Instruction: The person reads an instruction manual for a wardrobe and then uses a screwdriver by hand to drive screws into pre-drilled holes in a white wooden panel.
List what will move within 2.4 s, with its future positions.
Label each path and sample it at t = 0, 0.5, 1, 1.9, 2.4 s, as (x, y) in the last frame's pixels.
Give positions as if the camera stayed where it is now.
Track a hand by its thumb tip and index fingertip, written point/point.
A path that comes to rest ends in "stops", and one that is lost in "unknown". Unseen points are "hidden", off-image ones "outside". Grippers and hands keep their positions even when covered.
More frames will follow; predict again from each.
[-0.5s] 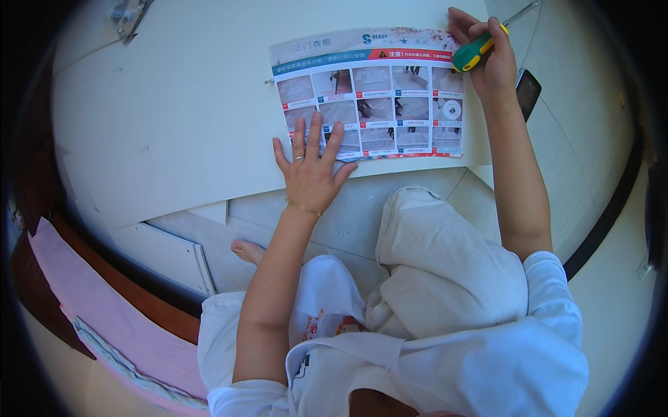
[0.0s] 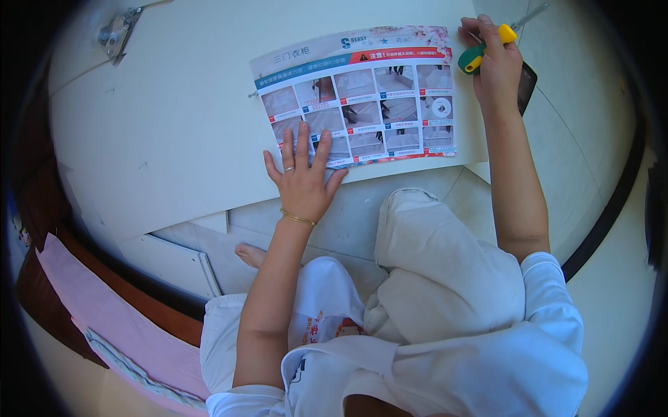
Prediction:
green and yellow screwdriver: (497, 40) (490, 35) (482, 34) (524, 94) (493, 175)
black smartphone: (524, 88) (524, 88) (524, 88) (517, 87) (431, 136)
right hand: (489, 22)/(476, 21) (477, 18)/(466, 20) (472, 17)/(464, 18) (499, 98)/(522, 109) (470, 175)/(488, 150)

